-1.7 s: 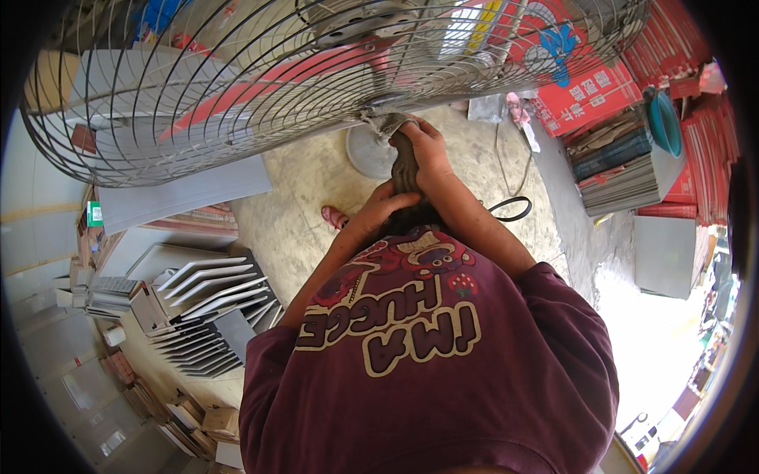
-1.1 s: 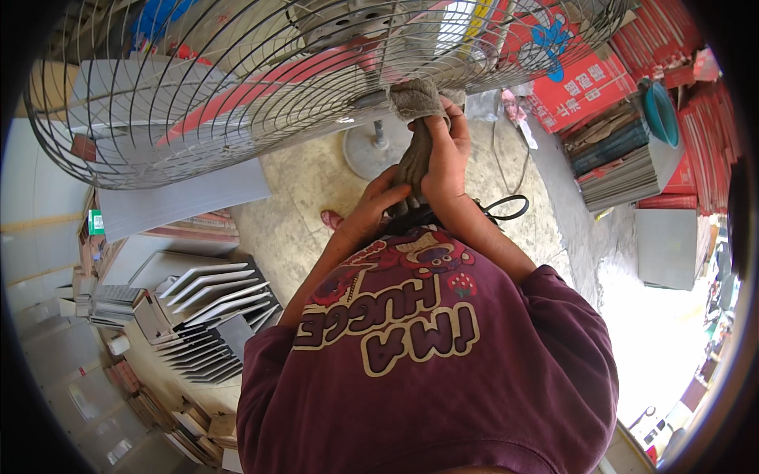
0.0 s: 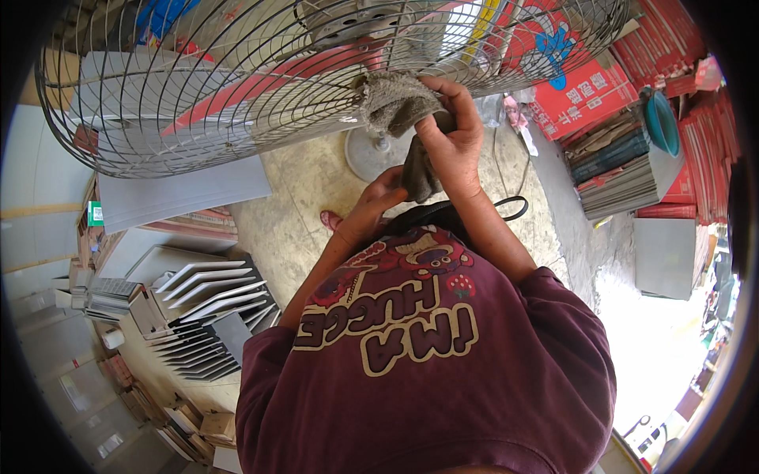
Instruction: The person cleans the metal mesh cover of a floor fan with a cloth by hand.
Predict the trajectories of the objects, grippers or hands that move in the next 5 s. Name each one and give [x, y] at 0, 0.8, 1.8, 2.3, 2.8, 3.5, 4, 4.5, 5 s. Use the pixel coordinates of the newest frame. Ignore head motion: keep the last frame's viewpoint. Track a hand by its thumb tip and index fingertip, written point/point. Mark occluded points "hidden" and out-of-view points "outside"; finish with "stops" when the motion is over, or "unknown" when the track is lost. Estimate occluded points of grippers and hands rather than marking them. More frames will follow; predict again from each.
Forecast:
grey-brown cleaning cloth: [407, 121] [373, 125] [362, 174] [358, 170] [415, 107] [458, 127] [503, 97] [484, 132] [542, 103]
left hand: [406, 190]/[415, 168] [380, 177]/[383, 160] [376, 179]/[368, 156] [351, 160]/[351, 143] [377, 163]/[377, 136] [396, 173]/[399, 152] [402, 179]/[405, 160] [399, 183]/[404, 165] [405, 186]/[407, 168]
right hand: [419, 118]/[425, 85] [385, 131]/[388, 103] [379, 164]/[376, 164] [371, 192]/[370, 153] [419, 128]/[434, 101] [474, 105]/[474, 100] [498, 98]/[502, 78] [495, 117]/[494, 111] [561, 98]/[563, 78]

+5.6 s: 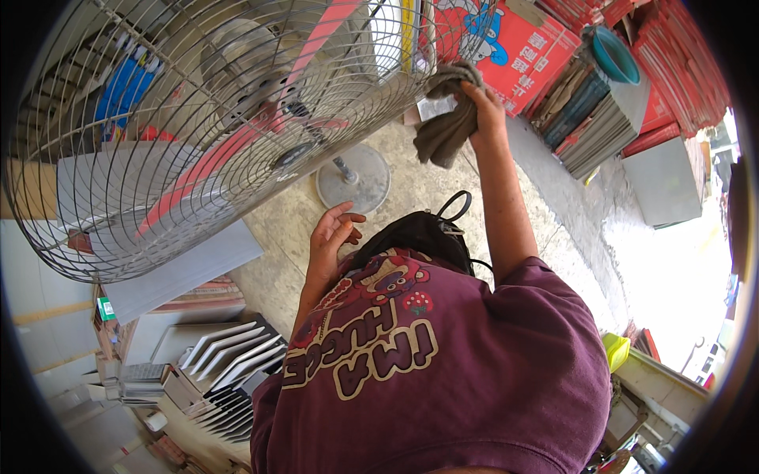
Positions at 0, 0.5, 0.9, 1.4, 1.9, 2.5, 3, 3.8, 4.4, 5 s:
grey-brown cleaning cloth: [449, 111] [484, 75] [460, 123] [509, 47] [444, 139] [398, 185] [371, 202] [454, 76] [472, 93] [491, 63]
left hand: [349, 223]/[351, 204] [351, 221]/[352, 203] [361, 223]/[363, 207] [367, 229]/[370, 213] [367, 229]/[370, 212] [367, 246]/[373, 229] [385, 232]/[383, 205] [469, 104]/[457, 91] [466, 78]/[465, 81] [497, 92]/[486, 84]
right hand: [468, 84]/[466, 78] [500, 57]/[502, 52] [464, 101]/[465, 98] [512, 39]/[518, 31] [445, 129]/[448, 121] [406, 187]/[404, 170] [383, 214]/[376, 192] [479, 91]/[484, 57] [480, 79]/[480, 68] [507, 75]/[505, 50]

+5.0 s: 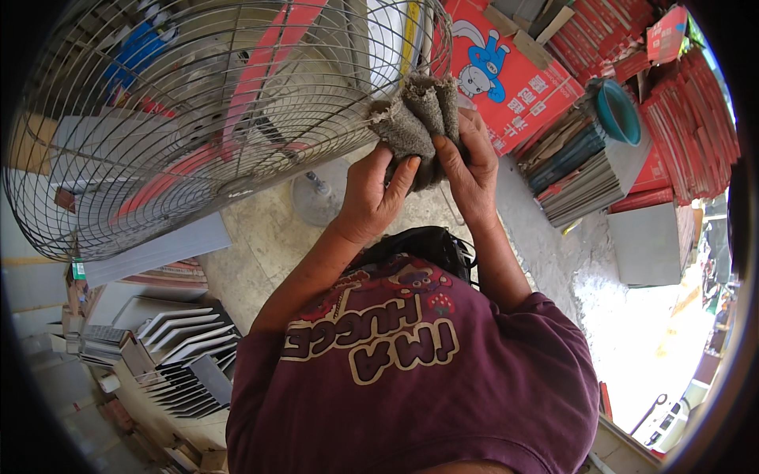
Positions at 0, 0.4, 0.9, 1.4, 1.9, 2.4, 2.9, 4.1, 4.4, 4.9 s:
grey-brown cleaning cloth: [417, 124] [383, 156] [351, 151] [359, 182] [314, 155] [320, 187] [287, 184] [298, 144] [310, 115] [324, 112]
left hand: [415, 158]/[410, 146] [364, 157]/[379, 153] [344, 173]/[352, 157] [344, 182]/[354, 176] [308, 173]/[316, 163] [309, 187]/[323, 185] [280, 188]/[294, 185] [291, 146]/[304, 154] [302, 127]/[316, 142] [325, 130]/[333, 149]
right hand: [434, 139]/[439, 111] [395, 149]/[404, 134] [369, 156]/[384, 132] [365, 177]/[370, 160] [333, 162]/[342, 142] [327, 188]/[333, 170] [297, 191]/[302, 174] [312, 142]/[317, 108] [337, 112]/[354, 56] [354, 99]/[354, 65]

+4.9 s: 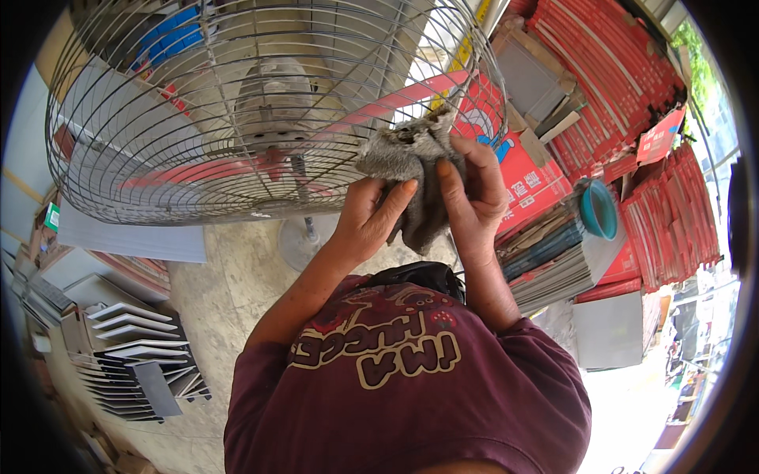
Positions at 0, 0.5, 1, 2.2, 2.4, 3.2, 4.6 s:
grey-brown cleaning cloth: [414, 169] [387, 190] [396, 186] [499, 147] [499, 166] [461, 201] [500, 144]
left hand: [412, 185]/[406, 202] [388, 198]/[395, 195] [421, 217]/[420, 202] [521, 190]/[503, 139] [516, 201]/[503, 161] [475, 248]/[469, 209] [503, 219]/[496, 179]
right hand: [441, 168]/[454, 143] [407, 208]/[413, 166] [413, 223]/[428, 165] [518, 135]/[530, 107] [514, 157]/[524, 133] [473, 217]/[488, 185] [517, 132]/[529, 105]

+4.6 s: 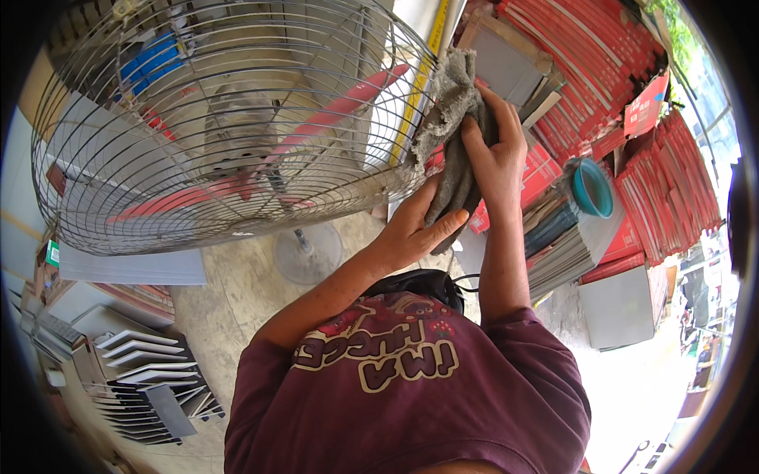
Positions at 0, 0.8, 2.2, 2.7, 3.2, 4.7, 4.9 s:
grey-brown cleaning cloth: [454, 136] [426, 197] [411, 220] [341, 181] [384, 197] [352, 227] [353, 197]
left hand: [464, 215]/[458, 173] [432, 225]/[433, 209] [405, 216]/[423, 220] [336, 202]/[358, 174] [375, 191]/[389, 179] [350, 248]/[344, 214] [347, 216]/[350, 188]
right hand: [471, 122]/[481, 90] [442, 215]/[453, 176] [421, 222]/[430, 193] [362, 197]/[364, 158] [396, 198]/[411, 170] [361, 252]/[379, 224] [366, 225]/[387, 199]

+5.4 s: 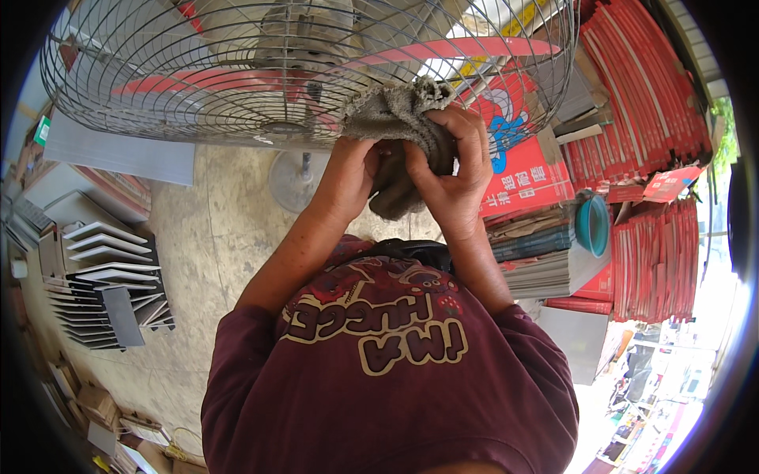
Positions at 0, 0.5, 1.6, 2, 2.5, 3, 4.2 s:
grey-brown cleaning cloth: [401, 136] [375, 172] [335, 159] [344, 179] [304, 153] [282, 147] [382, 188]
left hand: [380, 125]/[396, 113] [363, 156]/[374, 155] [316, 138]/[326, 135] [333, 162]/[341, 165] [293, 146]/[302, 146] [281, 155]/[280, 139] [381, 178]/[379, 170]
right hand: [415, 144]/[435, 113] [386, 170]/[395, 148] [347, 161]/[353, 131] [354, 180]/[360, 157] [320, 165]/[321, 138] [307, 164]/[302, 131] [385, 191]/[397, 165]

